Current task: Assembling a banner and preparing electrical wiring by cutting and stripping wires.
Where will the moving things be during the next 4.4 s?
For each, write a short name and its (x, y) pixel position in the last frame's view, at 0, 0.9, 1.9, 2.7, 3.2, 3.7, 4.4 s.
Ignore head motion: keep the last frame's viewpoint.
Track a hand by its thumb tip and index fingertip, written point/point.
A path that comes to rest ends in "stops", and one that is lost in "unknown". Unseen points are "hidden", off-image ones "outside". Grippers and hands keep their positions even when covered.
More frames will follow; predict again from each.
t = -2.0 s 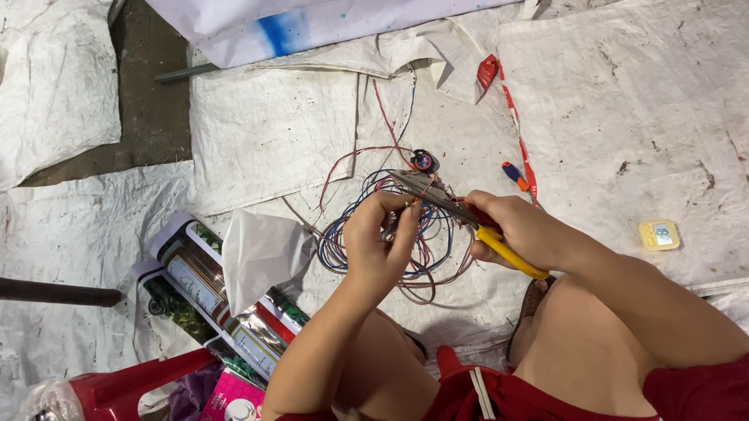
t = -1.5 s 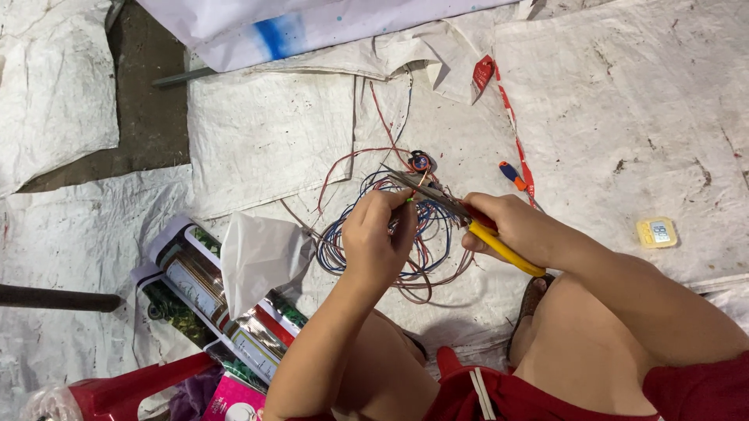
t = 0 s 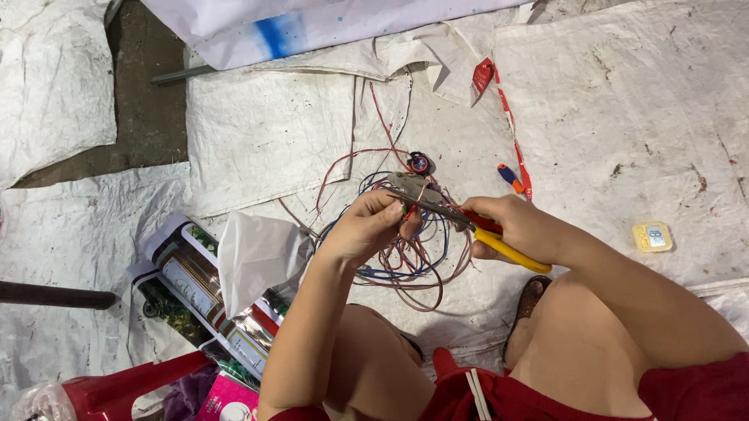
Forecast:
scissors with red and yellow handles: (466, 221) (464, 213) (468, 215) (468, 213) (467, 213) (465, 203) (467, 204)
left hand: (402, 201)/(410, 224) (415, 191)/(412, 184) (412, 202)/(417, 189) (415, 197)/(423, 187) (413, 198)/(420, 187) (411, 203)/(417, 203) (416, 203)/(426, 209)
right hand: (466, 254)/(458, 220) (462, 230)/(464, 232) (463, 240)/(464, 224) (471, 232)/(469, 233) (462, 234)/(465, 224) (459, 247)/(472, 189) (458, 238)/(480, 187)

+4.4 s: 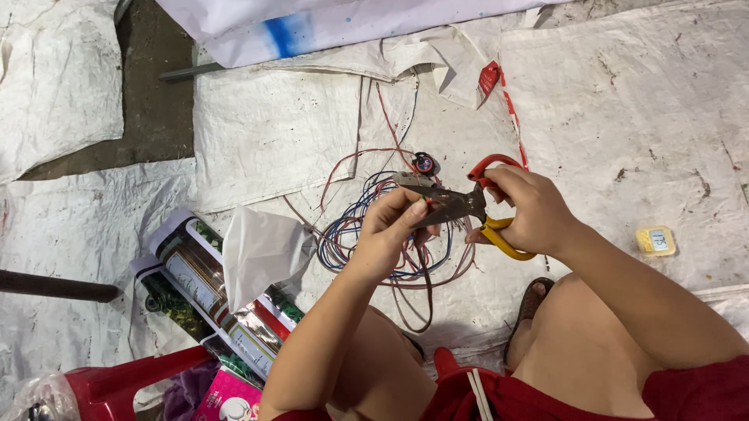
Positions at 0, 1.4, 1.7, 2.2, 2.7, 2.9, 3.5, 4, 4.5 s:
scissors with red and yellow handles: (470, 205) (471, 205) (465, 218) (462, 218) (455, 214) stops
brown cable with red and green wire ends: (420, 253) (425, 250) (416, 264) (411, 267) (402, 257) stops
left hand: (420, 203)/(430, 209) (422, 196)/(431, 211) (448, 210)/(425, 217) (453, 204)/(417, 218) (441, 194)/(395, 205) (443, 193)/(396, 205) (447, 196)/(394, 206) (446, 200)/(397, 204) (442, 196)/(399, 205)
right hand: (461, 239)/(485, 188) (465, 239)/(473, 197) (458, 253)/(456, 216) (455, 245)/(456, 214) (451, 233)/(455, 213) (451, 234)/(456, 211) (451, 236)/(463, 205) (449, 239)/(461, 207) (450, 241)/(460, 212)

